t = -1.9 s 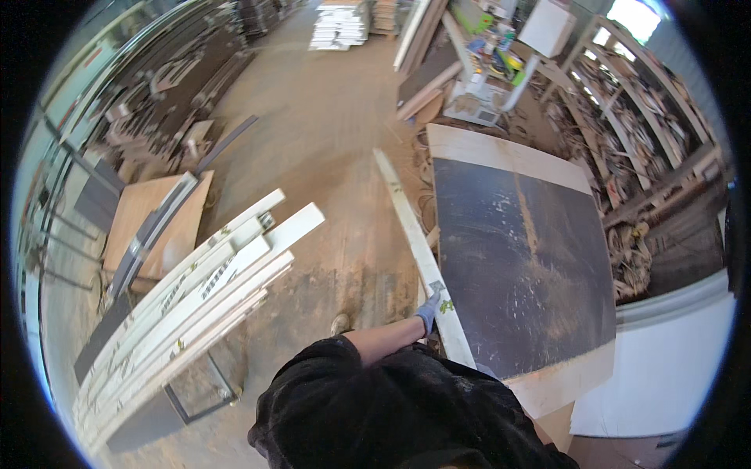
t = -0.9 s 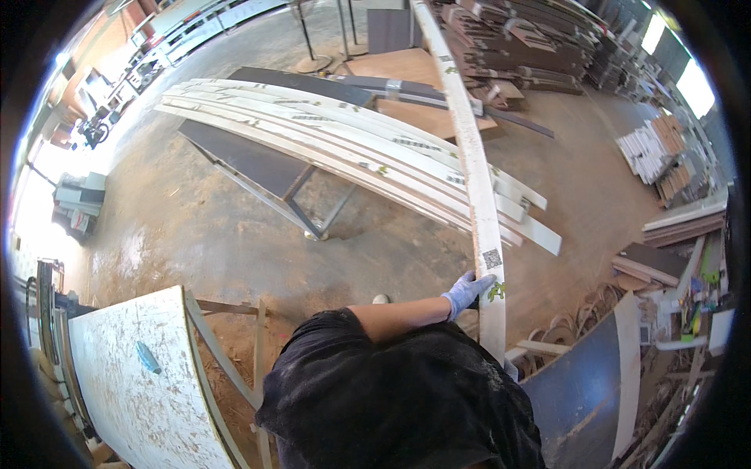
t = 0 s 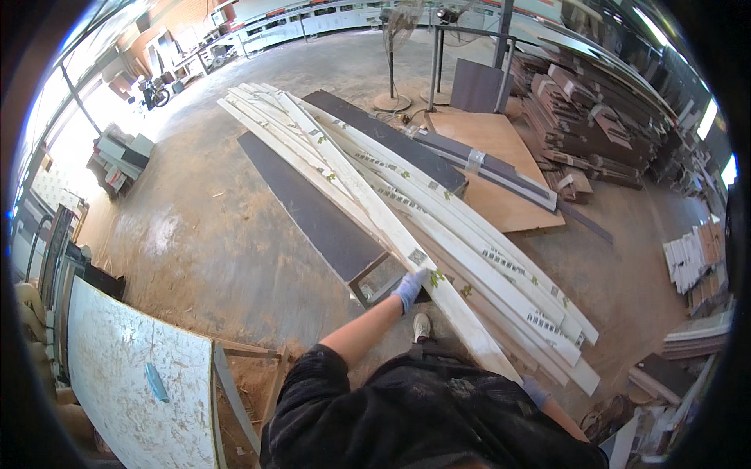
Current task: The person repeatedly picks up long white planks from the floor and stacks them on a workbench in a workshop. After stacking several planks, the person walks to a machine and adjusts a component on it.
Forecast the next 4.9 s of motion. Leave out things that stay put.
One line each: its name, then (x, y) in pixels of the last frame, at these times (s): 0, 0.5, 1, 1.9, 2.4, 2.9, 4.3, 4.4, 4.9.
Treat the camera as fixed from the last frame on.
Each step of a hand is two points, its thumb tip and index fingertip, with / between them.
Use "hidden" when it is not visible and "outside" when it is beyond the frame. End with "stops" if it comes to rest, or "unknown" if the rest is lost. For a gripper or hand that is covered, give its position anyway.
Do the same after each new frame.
long white plank: (399, 237) (411, 176) (372, 168) (394, 184) (383, 178) (381, 175) (385, 170) (384, 167) (382, 165)
dark-topped wheeled workbench: (346, 193) (346, 193) (340, 179) (350, 177) (346, 173) (345, 171) (345, 165) stops
stack of long white planks: (411, 211) (411, 211) (351, 177) (368, 184) (358, 177) (359, 177) (365, 174) stops
left hand: (425, 268)/(429, 270) (365, 236)/(358, 234) (345, 365)/(340, 369) (374, 274)/(341, 252) (368, 273)/(338, 246) (368, 270)/(338, 245) (370, 262)/(344, 237) stops
right hand: (506, 385)/(508, 376) (462, 221)/(464, 219) (407, 208)/(414, 190) (437, 235)/(451, 217) (429, 231)/(440, 211) (424, 226)/(435, 209) (428, 211)/(439, 199) stops

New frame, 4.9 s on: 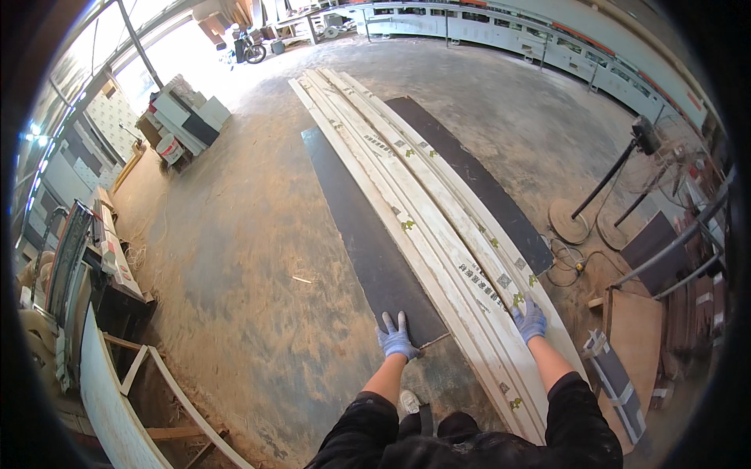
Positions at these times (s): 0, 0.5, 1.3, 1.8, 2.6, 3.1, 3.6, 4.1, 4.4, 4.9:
long white plank: (472, 236) (470, 229) (467, 230) (466, 253) (467, 291) (463, 296) (465, 291) (472, 295) (475, 290) (475, 272)
dark-topped wheeled workbench: (420, 213) (420, 201) (424, 198) (438, 204) (443, 237) (444, 238) (448, 235) (453, 240) (457, 236) (463, 231)
stack of long white planks: (446, 234) (444, 228) (435, 229) (435, 248) (436, 286) (437, 300) (436, 296) (450, 291) (455, 284) (454, 260)
left hand: (424, 353)/(401, 312) (412, 350)/(399, 308) (394, 350)/(386, 308) (366, 348)/(361, 306) (356, 379)/(355, 343) (268, 442)/(252, 424) (261, 456)/(249, 444) (310, 403)/(300, 381) (284, 406)/(275, 388) (253, 354)/(250, 338)
right hand: (512, 309)/(527, 295) (512, 306)/(526, 293) (497, 326)/(513, 316) (469, 344)/(490, 336) (464, 390)/(488, 384) (460, 385)/(486, 380) (461, 381)/(486, 376) (460, 381)/(485, 376) (459, 372)/(484, 367) (454, 353)/(477, 354)

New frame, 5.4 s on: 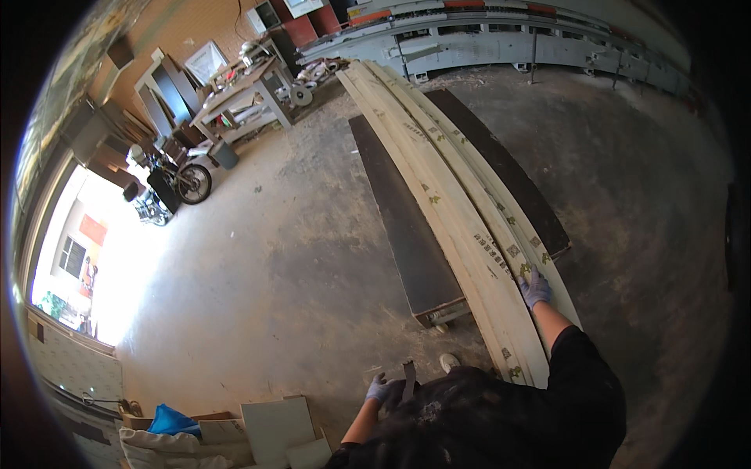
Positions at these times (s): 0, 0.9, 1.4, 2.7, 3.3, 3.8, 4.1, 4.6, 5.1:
long white plank: (489, 213) (483, 216) (480, 202) (482, 131) (482, 131) (482, 131) (482, 131) hidden hidden
dark-topped wheeled workbench: (455, 197) (454, 193) (459, 193) (446, 157) stops
stack of long white planks: (471, 213) (462, 213) (460, 191) (538, 202) stops
left hand: (397, 380)/(383, 372) (341, 374)/(335, 367) (327, 295)/(324, 290) (311, 162)/(310, 165) (306, 161)/(305, 165) (307, 141)/(306, 144) (311, 145)/(311, 149) (325, 112)/(326, 114) (299, 119)/(298, 123)
right hand: (520, 278)/(535, 264) (503, 277)/(522, 272) (499, 263)/(512, 253) (369, 177)/(375, 182) (355, 128)/(359, 130) (351, 124)/(356, 127) (354, 112)/(358, 115) (345, 84)/(348, 85) (319, 60)/(321, 58)

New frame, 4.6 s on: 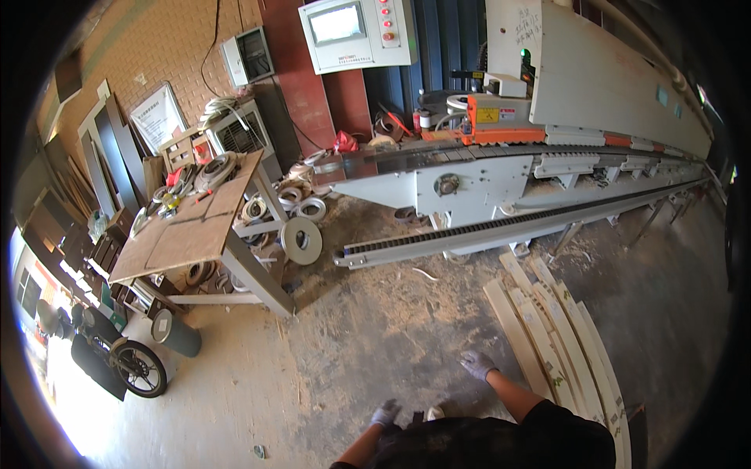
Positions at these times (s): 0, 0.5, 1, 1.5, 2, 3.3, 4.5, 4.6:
left hand: (401, 407)/(396, 401) (326, 389)/(321, 386) (311, 354)/(313, 355) (306, 296)/(305, 294) (309, 249)/(314, 245) (262, 189)/(256, 181) (268, 170)/(265, 163) (268, 169)/(265, 163)
right hand: (460, 362)/(462, 356) (378, 251)/(384, 242) (370, 250)/(378, 253) (369, 256)/(379, 263) (389, 261)/(391, 267) (332, 39)/(334, 29) (330, 193)/(338, 196) (329, 195)/(337, 198)

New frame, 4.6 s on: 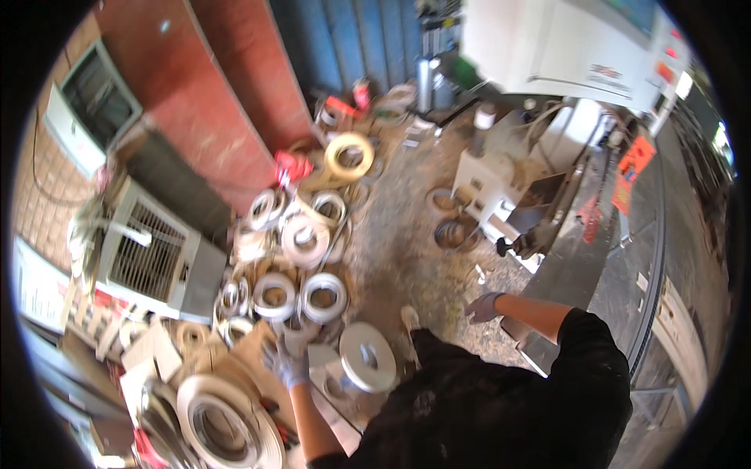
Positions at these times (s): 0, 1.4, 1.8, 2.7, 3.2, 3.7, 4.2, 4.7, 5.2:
left hand: (304, 347)/(280, 335) (296, 200)/(295, 194) (339, 126)/(342, 120) (382, 128)/(389, 125) (401, 100)/(401, 103) (419, 99)/(420, 103) (445, 93)/(449, 97) (459, 91)/(458, 94) (470, 84)/(475, 87)
right hand: (471, 325)/(467, 313) (249, 128)/(228, 134) (300, 66)/(292, 70) (399, 45)/(399, 45) (436, 56)/(439, 57) (444, 50)/(446, 53) (452, 51)/(456, 54) (468, 49)/(471, 51) (512, 49)/(515, 54)

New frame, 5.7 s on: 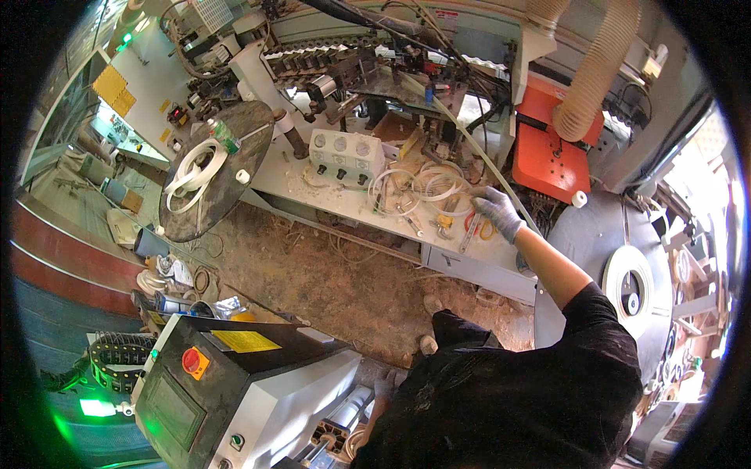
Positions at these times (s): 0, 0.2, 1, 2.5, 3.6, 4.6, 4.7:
left hand: (396, 372)/(394, 367) (386, 365)/(385, 362) (360, 251)/(349, 248) (321, 93)/(321, 94) stops
right hand: (473, 202)/(471, 195) (454, 207)/(449, 200) (477, 98)/(488, 99) (547, 111)/(543, 112) stops

